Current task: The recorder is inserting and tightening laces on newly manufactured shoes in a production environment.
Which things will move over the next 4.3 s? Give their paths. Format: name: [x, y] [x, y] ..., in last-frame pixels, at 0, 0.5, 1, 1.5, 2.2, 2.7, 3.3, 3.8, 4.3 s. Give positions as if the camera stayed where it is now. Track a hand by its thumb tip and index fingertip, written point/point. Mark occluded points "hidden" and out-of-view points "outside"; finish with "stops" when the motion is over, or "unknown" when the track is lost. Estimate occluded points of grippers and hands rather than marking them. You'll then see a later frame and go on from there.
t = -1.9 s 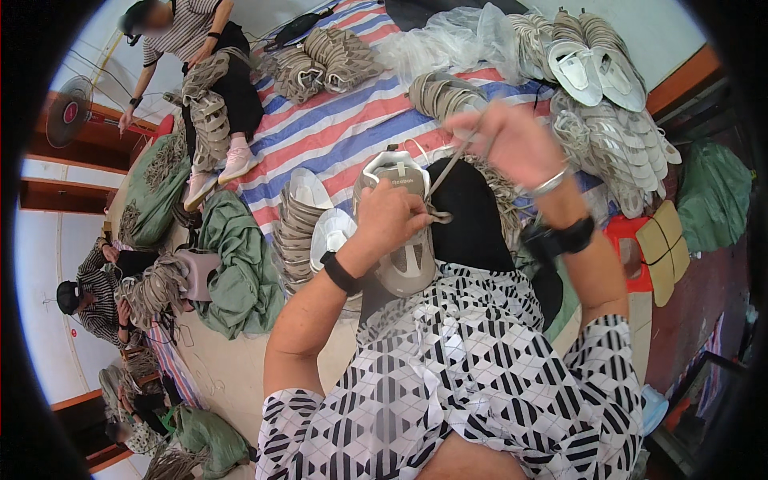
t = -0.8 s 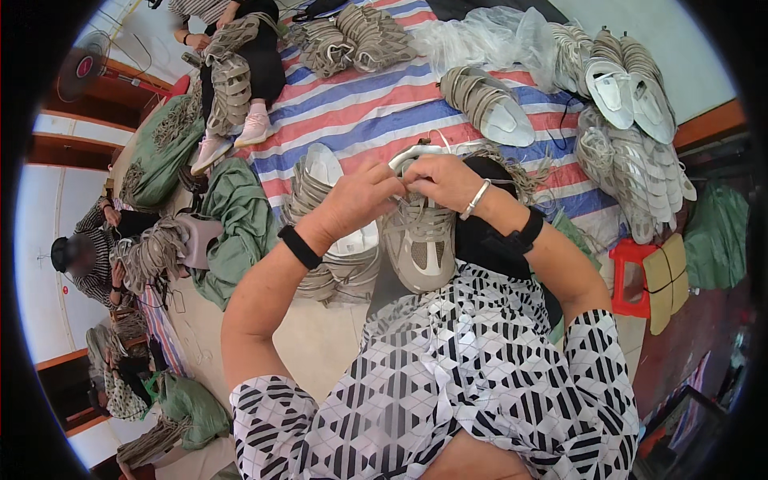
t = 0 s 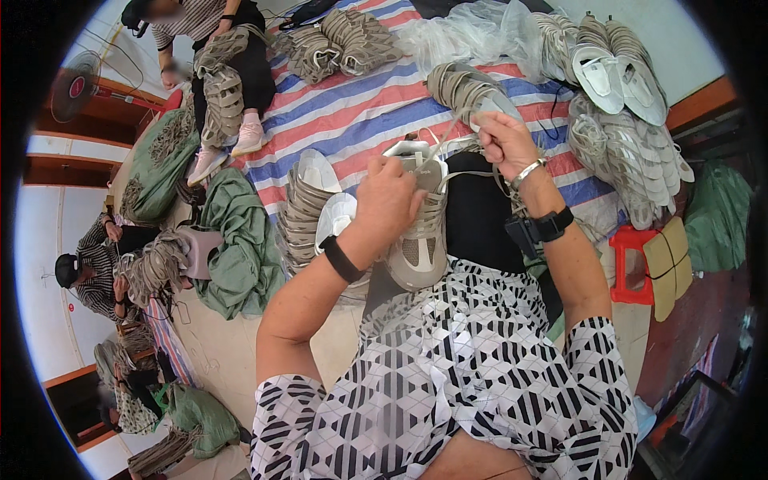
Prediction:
beige shoelace: [445, 146] [503, 175] [489, 178] [397, 200] [423, 198] [418, 201] [422, 197] [421, 204] [461, 182]
left hand: [421, 197]/[407, 192] [396, 182]/[396, 174] [372, 129]/[379, 138] [196, 217]/[201, 211] [380, 194]/[387, 198] [387, 190]/[388, 204] [396, 186]/[392, 175] [392, 199]/[401, 188] [438, 210]/[439, 198]
right hand: [482, 118]/[477, 118] [676, 148]/[681, 153] [712, 157]/[707, 145] [562, 170]/[559, 161] [457, 188]/[459, 189] [452, 189]/[455, 188] [454, 187]/[447, 179] [446, 196]/[449, 192] [456, 115]/[455, 119]

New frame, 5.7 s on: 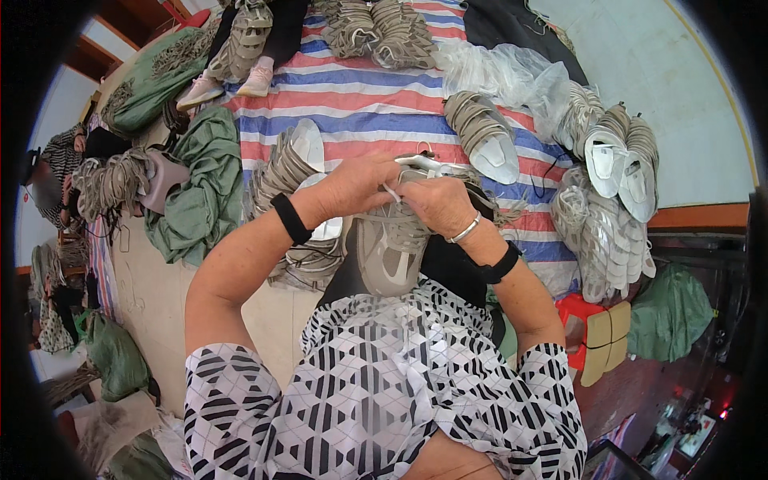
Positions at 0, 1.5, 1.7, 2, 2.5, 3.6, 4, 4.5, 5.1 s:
stack of laced beige shoe uppers: [392, 230] [414, 226] [425, 253] [428, 229] [428, 229] [420, 227] [409, 227] [408, 226] [388, 231]
beige shoelace: [397, 210] [532, 239] [535, 273] [448, 222] [395, 197] [405, 214] [410, 213] [415, 214] [441, 209]
left hand: [386, 201]/[392, 185] [396, 177]/[406, 167] [456, 217]/[481, 198] [391, 145]/[402, 154] [241, 154]/[239, 144] [363, 188]/[366, 192] [382, 191]/[375, 197] [398, 192]/[389, 189] [385, 192]/[395, 177]
right hand: [408, 199]/[403, 191] [630, 177]/[622, 180] [576, 147]/[551, 165] [593, 176]/[583, 170] [476, 200]/[475, 190] [444, 209]/[444, 211] [448, 208]/[447, 196] [450, 205]/[443, 198] [484, 125]/[485, 122]

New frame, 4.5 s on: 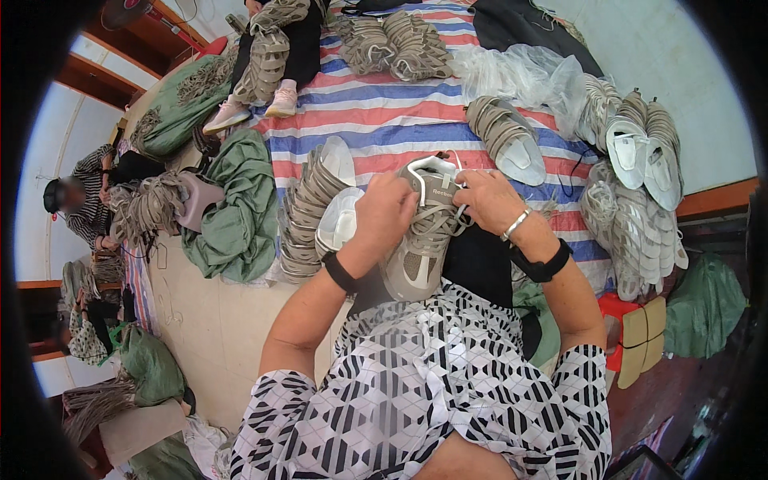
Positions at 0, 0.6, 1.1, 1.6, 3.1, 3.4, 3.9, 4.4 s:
stack of laced beige shoe uppers: [421, 228] [412, 232] [404, 233] [417, 232] [395, 225] [407, 223] [329, 175] [347, 221]
beige shoelace: [436, 218] [461, 212] [425, 214] [442, 210] [409, 218] [418, 215] [362, 231] hidden
left hand: [415, 198]/[406, 195] [403, 199]/[410, 183] [404, 196]/[404, 184] [413, 194]/[408, 207] [383, 160]/[390, 158] [378, 144]/[399, 156] [326, 195]/[333, 178] [359, 241]/[356, 229]
right hand: [469, 207]/[461, 201] [493, 124]/[494, 121] [435, 180]/[431, 177] [477, 206]/[479, 205] [456, 157]/[449, 150] [423, 159]/[418, 160] [365, 197]/[334, 158] [425, 251]/[409, 223]

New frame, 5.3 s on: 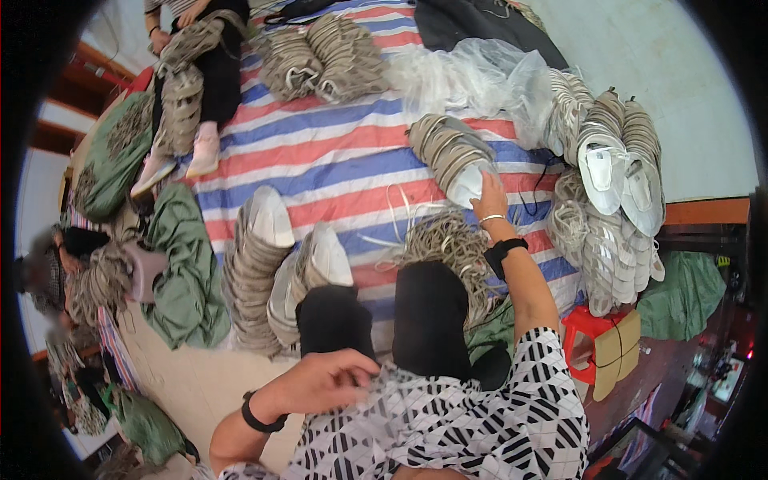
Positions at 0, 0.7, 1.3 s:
stack of beige shoe uppers with white lining: [454, 158] [452, 164] [410, 212]
left hand: [366, 389]/[374, 374] [320, 338]/[333, 350] [335, 342]/[351, 347]
right hand: [476, 196]/[484, 173] [463, 154]/[470, 140] [443, 219]/[450, 202]

